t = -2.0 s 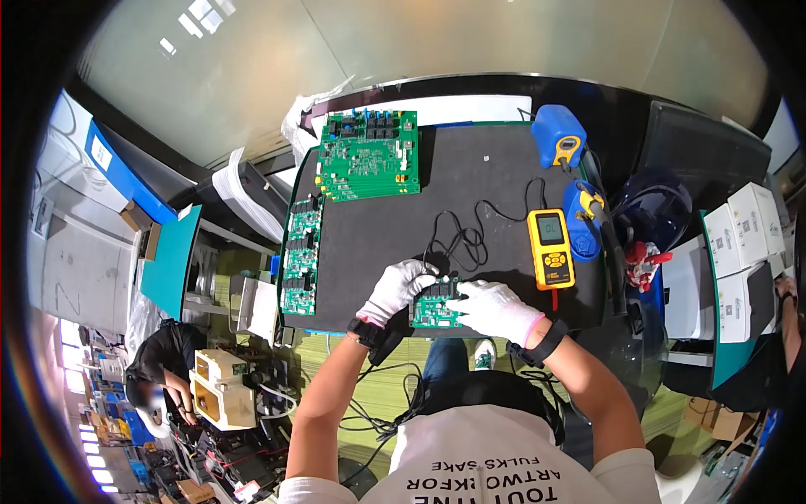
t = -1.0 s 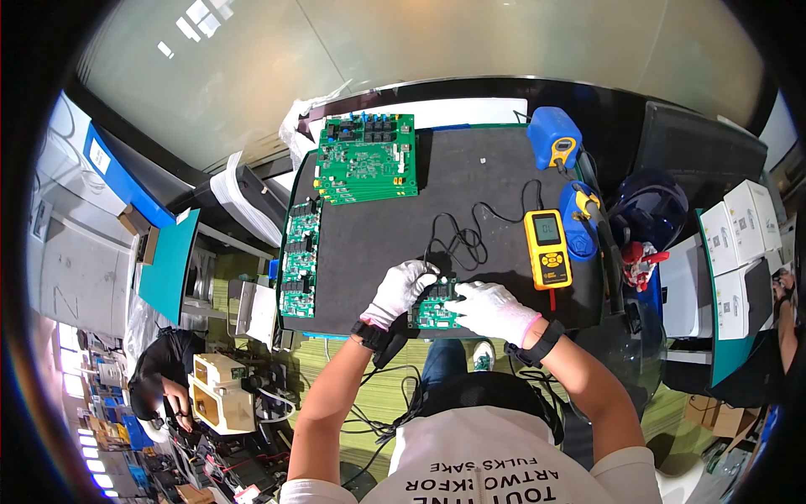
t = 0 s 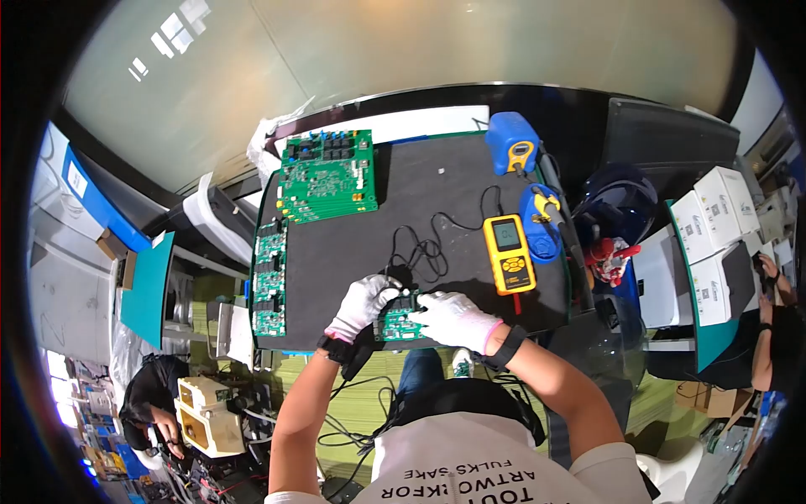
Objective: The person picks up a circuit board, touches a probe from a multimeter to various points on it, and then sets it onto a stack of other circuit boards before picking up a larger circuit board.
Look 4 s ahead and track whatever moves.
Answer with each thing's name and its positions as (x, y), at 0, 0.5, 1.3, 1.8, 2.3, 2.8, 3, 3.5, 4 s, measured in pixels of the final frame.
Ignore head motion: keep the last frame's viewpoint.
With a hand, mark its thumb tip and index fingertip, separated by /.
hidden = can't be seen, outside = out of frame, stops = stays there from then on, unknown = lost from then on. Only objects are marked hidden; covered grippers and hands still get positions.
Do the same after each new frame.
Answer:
small green circuit board: (401, 318) (402, 317) (397, 316) (395, 316) (396, 322) (401, 317) (391, 293) (347, 276) (341, 298)
black meter probe with cable: (399, 291) (399, 290) (417, 206) stops
left hand: (398, 290)/(396, 287) (397, 291)/(395, 286) (419, 210)/(409, 206) (399, 192)/(391, 175) (385, 323)/(380, 294) (391, 311)/(390, 294) (372, 295)/(368, 274) (289, 295)/(315, 269) (283, 324)/(310, 289)
right hand: (426, 329)/(416, 321) (425, 329)/(416, 320) (425, 333)/(415, 318) (425, 332)/(417, 319) (428, 336)/(417, 321) (422, 321)/(417, 303) (401, 293)/(404, 259) (383, 288)/(377, 263) (382, 311)/(380, 296)

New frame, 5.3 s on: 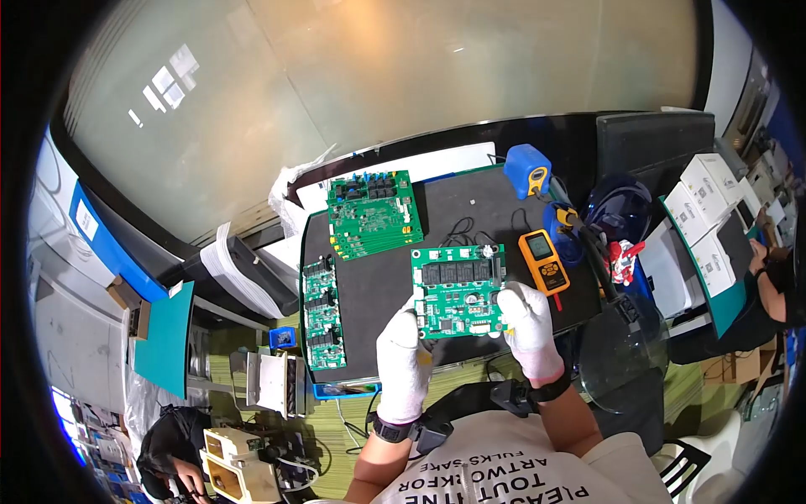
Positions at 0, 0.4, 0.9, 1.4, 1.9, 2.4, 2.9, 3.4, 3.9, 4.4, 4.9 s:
small green circuit board: (460, 291) (468, 295) (465, 305) (483, 283) (405, 314) (295, 245) (323, 247) stops
left hand: (411, 312)/(424, 289) (424, 323)/(430, 300) (419, 325)/(435, 300) (438, 309)/(447, 294) (393, 320)/(384, 294) (290, 251)/(293, 236) (322, 244)/(322, 235) (321, 248)/(321, 241) (321, 237)/(324, 239) (324, 247)/(323, 240) (323, 248)/(323, 241)
right hand: (497, 294)/(489, 301) (500, 302)/(490, 303) (502, 317)/(489, 318) (515, 278)/(507, 292) (421, 316)/(421, 323) (366, 317)/(368, 301) (391, 335)/(401, 315) stops

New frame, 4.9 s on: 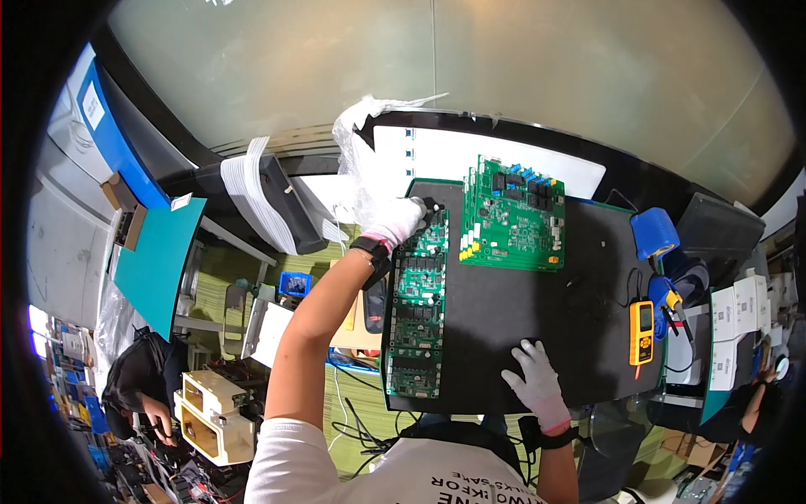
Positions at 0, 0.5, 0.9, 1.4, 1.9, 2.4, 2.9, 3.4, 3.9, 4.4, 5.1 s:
left hand: (418, 225)/(418, 216) (420, 226)/(418, 217) (422, 224)/(419, 217) (423, 218)/(422, 212) (411, 260)/(410, 243) (410, 272)/(414, 256) (411, 272)/(415, 256) (411, 271)/(415, 255) (411, 268)/(415, 253) (411, 325)/(410, 302) (410, 319)/(412, 300)

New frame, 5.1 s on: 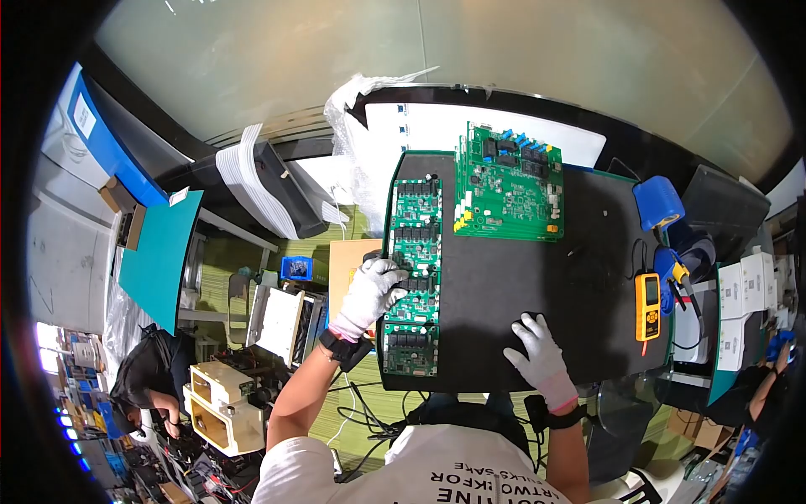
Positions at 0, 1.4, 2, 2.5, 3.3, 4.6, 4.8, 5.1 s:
large green circuit board: (515, 181) (515, 181) (515, 181) (515, 181) (514, 185) (537, 348) (544, 350) (552, 337)
left hand: (405, 294)/(406, 274) (400, 347)/(407, 328) (402, 346)/(408, 328) (405, 347)/(409, 328) (498, 205)/(470, 185) (504, 386)/(501, 363) (514, 385)/(512, 364) (522, 370)/(518, 349)
right hand: (507, 353)/(517, 327) (507, 353)/(516, 327) (507, 354)/(516, 328) (509, 354)/(517, 327) (578, 213)/(568, 202) (597, 365)/(597, 351) (599, 369)/(600, 358) (605, 358)/(605, 349)

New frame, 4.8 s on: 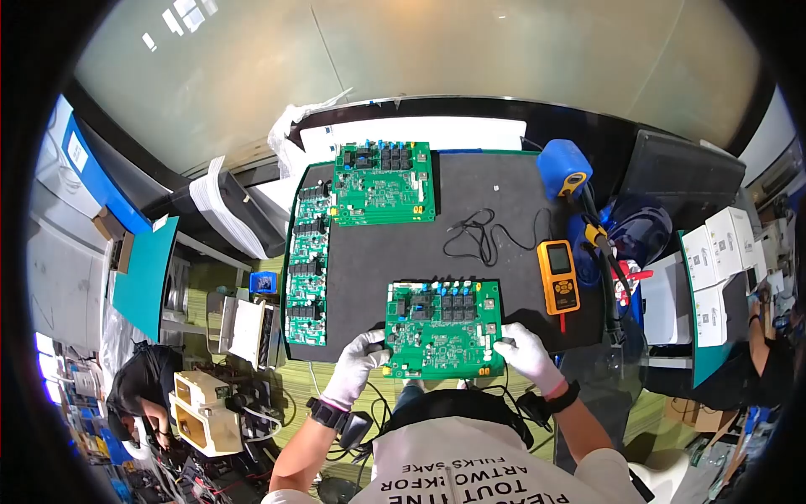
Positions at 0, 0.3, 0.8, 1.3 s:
large green circuit board: (445, 330) (455, 318) stops
left hand: (388, 356)/(388, 336) (400, 342)/(398, 323) stops
right hand: (495, 345)/(498, 334) (502, 334)/(504, 324) (503, 327)/(510, 318) (500, 326)/(512, 317)

